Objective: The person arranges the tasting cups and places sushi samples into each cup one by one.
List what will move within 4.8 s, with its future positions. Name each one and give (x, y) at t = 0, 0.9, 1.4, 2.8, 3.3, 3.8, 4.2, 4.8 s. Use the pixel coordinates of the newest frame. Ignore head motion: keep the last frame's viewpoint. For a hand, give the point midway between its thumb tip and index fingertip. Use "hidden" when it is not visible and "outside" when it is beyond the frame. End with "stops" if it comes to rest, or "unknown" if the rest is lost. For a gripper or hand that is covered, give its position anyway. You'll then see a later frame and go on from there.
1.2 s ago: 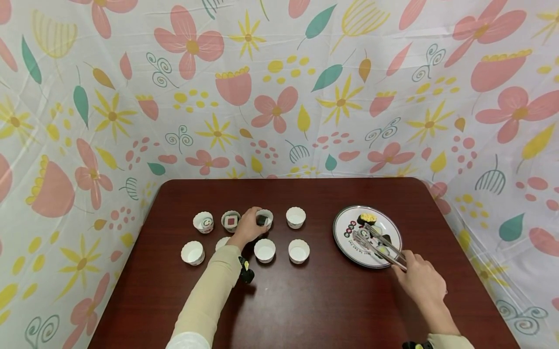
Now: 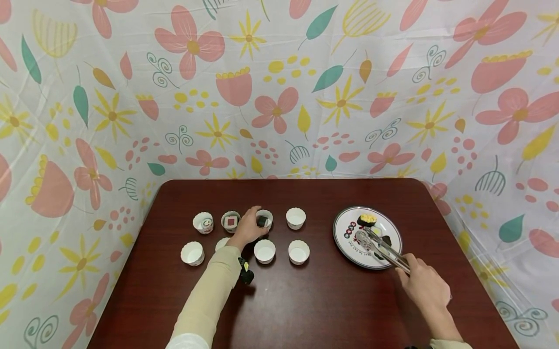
metal tongs: (383, 248) (385, 249) (384, 250) (381, 253) (381, 252) (372, 246) (360, 241) (337, 228)
seaweed-wrapped white rice sushi piece: (363, 235) (364, 235) (363, 235) (362, 235) (361, 234) (352, 230) (339, 224) (316, 214)
left hand: (274, 217) (289, 206) (302, 208) (306, 215) stops
right hand: (410, 264) (412, 264) (411, 265) (407, 267) (407, 266) (398, 258) (387, 252) (363, 241)

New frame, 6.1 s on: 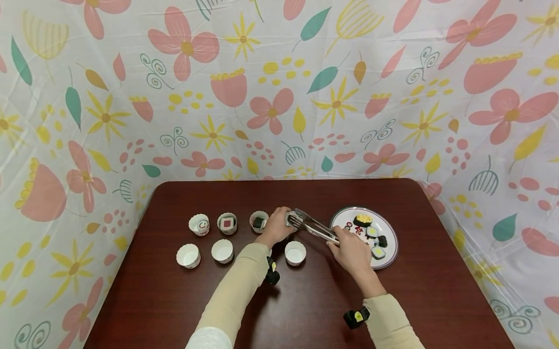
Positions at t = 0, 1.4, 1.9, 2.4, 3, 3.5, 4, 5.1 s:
metal tongs: (314, 226) (340, 231) (363, 244) (386, 257) (396, 267) stops
left hand: (302, 218) (301, 218) (302, 218) (302, 218) (302, 218) (302, 219) (301, 217) (263, 222)
right hand: (339, 238) (365, 242) (389, 256) (411, 272) (424, 283) (425, 284) (425, 284) (421, 282)

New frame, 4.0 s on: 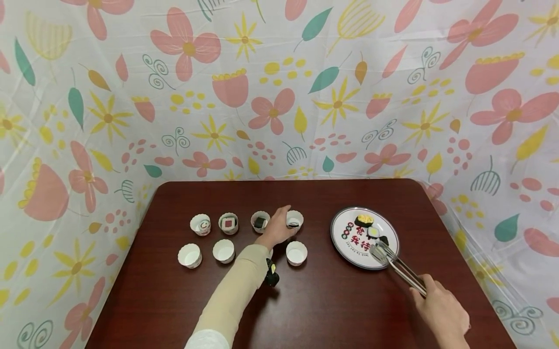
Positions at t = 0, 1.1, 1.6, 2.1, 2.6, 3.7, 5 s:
metal tongs: (399, 268) (396, 265) (394, 264) (392, 263) (391, 261) (382, 255) (342, 230)
sushi roll with yellow-green center: (380, 250) (377, 248) (374, 247) (371, 246) (370, 244) (362, 238) (323, 218)
left hand: (302, 217) (264, 222) (227, 232) (202, 243) (199, 251) stops
right hand: (427, 285) (423, 282) (420, 280) (419, 279) (417, 276) (408, 270) (368, 241)

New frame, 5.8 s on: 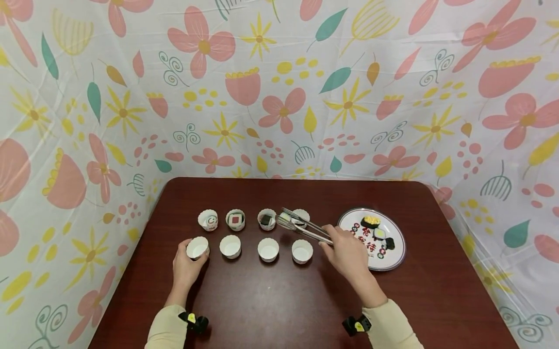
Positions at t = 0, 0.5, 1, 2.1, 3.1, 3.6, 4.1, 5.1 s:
metal tongs: (306, 227) (280, 227) (256, 231) (219, 241) (216, 243) (217, 243) (232, 243) (286, 245)
sushi roll with yellow-green center: (285, 218) (260, 220) (237, 226) (203, 240) (199, 250) stops
right hand: (331, 237) (307, 235) (285, 238) (249, 243) (245, 246) (247, 247) (259, 246) (311, 253)

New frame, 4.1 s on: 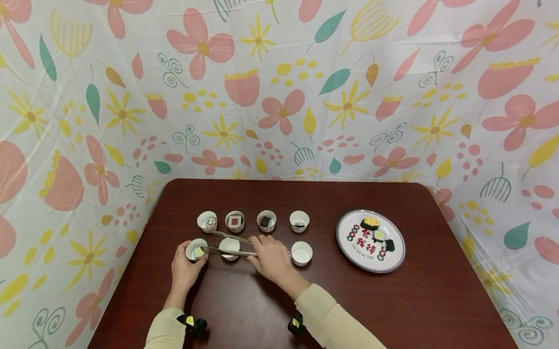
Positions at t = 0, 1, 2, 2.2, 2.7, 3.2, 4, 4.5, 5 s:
metal tongs: (231, 244) (285, 246) (365, 250) (380, 251) (399, 257) (405, 262) (406, 264) (408, 262) (409, 260)
right hand: (258, 248) (310, 255) (388, 265) (402, 268) (423, 276) (430, 279) stops

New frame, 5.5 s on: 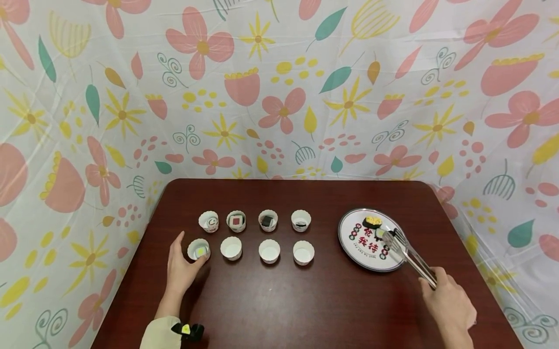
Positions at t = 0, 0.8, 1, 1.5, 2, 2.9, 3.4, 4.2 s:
metal tongs: (411, 257) (405, 253) (401, 252) (393, 251) (385, 252) (350, 240) (317, 235) (269, 236)
dark seaweed-wrapped sushi roll: (392, 237) (385, 232) (382, 231) (372, 231) (364, 232) (330, 222) (295, 220) (245, 228)
left hand: (204, 243) (233, 240) (240, 242) (242, 245) stops
right hand: (437, 275) (430, 270) (425, 269) (416, 268) (409, 266) (375, 251) (343, 245) (297, 243)

